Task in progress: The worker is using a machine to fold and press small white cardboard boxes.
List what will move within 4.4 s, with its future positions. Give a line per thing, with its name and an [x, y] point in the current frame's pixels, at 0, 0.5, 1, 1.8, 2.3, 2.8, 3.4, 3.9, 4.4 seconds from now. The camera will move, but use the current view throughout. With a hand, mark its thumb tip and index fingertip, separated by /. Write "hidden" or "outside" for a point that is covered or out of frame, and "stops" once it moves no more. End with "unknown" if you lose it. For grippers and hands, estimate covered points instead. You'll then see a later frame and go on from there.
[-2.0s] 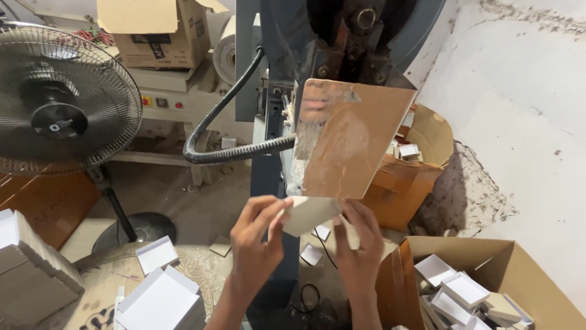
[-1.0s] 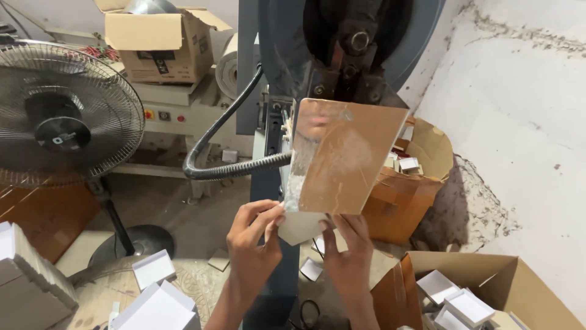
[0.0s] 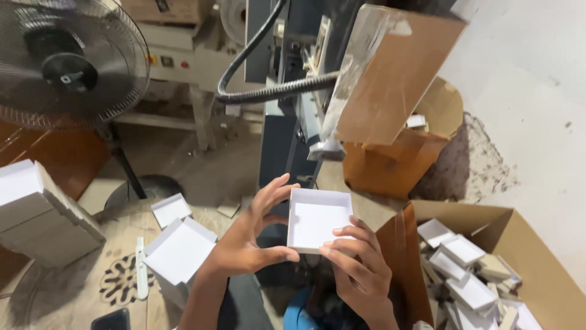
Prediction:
small white cardboard box: [320, 220] [354, 262] [497, 288] hidden hidden hidden hidden hidden hidden
small white cardboard box: [181, 250] [181, 250] [181, 240] [325, 164] [354, 170] [321, 167] [345, 165] [330, 170] [316, 168]
left hand: [297, 257]/[282, 176] [301, 302]/[293, 216] [190, 264]/[194, 256] [302, 154]/[303, 143] [325, 172]/[338, 166] [287, 164]/[300, 146] [323, 182]/[345, 169] [299, 170]/[305, 155] [288, 164]/[298, 146]
right hand: [327, 253]/[325, 249] [360, 310]/[391, 256] [427, 307]/[442, 289] [342, 168]/[347, 156] [347, 181]/[356, 159] [339, 169]/[345, 162] [343, 179]/[350, 157] [338, 169]/[371, 147] [338, 170]/[343, 163]

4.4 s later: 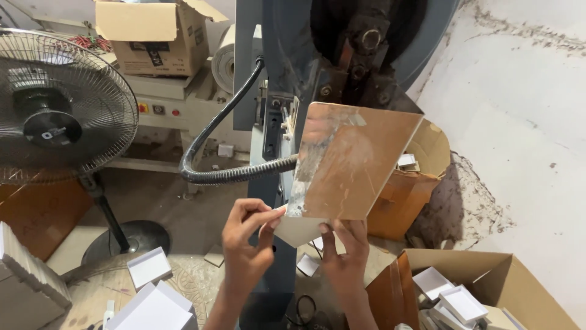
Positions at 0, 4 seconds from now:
left hand: [270, 224]/[280, 207] [187, 325]/[188, 318]

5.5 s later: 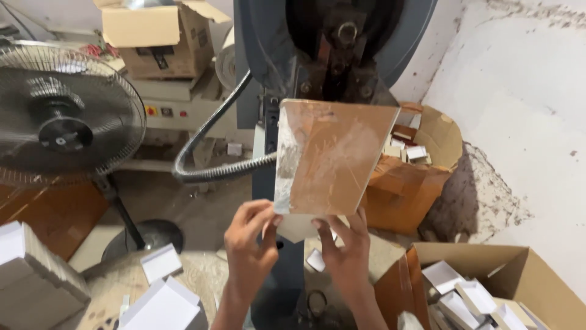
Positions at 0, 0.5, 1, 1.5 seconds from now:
small white cardboard box: [299, 226] [320, 214] [296, 219] [301, 216]
left hand: [273, 217]/[274, 207] [292, 229]/[302, 218] [272, 218]/[277, 204] [270, 223]/[280, 205]
right hand: [318, 221]/[323, 211] [320, 234]/[329, 210] [318, 219]/[322, 202] [319, 221]/[326, 203]

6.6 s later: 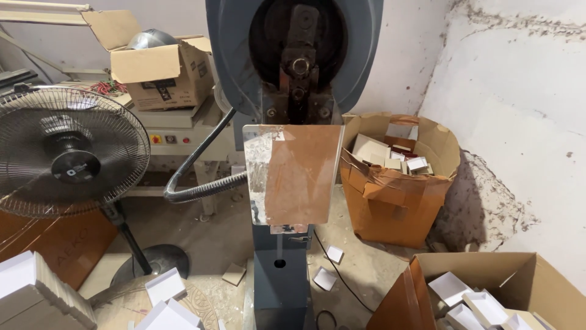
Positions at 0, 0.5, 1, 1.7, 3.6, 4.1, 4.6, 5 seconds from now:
small white cardboard box: hidden hidden outside [289, 241] hidden [516, 322] hidden hidden
small white cardboard box: [169, 319] [169, 319] [169, 319] [169, 319] [169, 319] [169, 319] [168, 326] [302, 291]

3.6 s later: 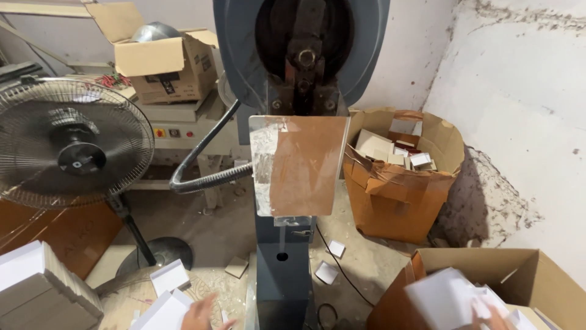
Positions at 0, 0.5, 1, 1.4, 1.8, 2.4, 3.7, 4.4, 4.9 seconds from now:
small white cardboard box: [165, 313] [165, 313] [160, 325] [287, 290] [265, 235] [254, 237] [260, 242] [265, 239] [266, 245]

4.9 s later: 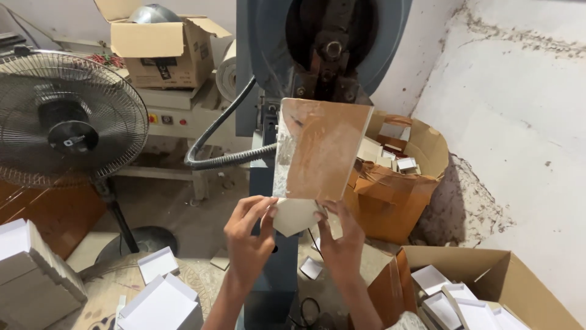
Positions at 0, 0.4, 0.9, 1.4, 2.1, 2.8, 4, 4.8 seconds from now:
small white cardboard box: [295, 215] [291, 216] [296, 288] outside hidden hidden hidden hidden
small white cardboard box: [158, 304] [158, 304] [158, 304] [158, 304] [158, 305] [271, 285] [291, 218] [289, 218]
left hand: [270, 210]/[272, 196] [269, 209]/[273, 196] [277, 318]/[259, 245] outside/[281, 316] [168, 327]/[166, 325] [248, 283]/[240, 270] [267, 214]/[271, 201] [267, 215]/[268, 201]
right hand: [319, 216]/[328, 201] [313, 214]/[319, 202] [320, 311]/[319, 296] outside/[335, 316] outside/[401, 309] [291, 295]/[302, 259] [312, 220]/[319, 205] [310, 219]/[314, 204]

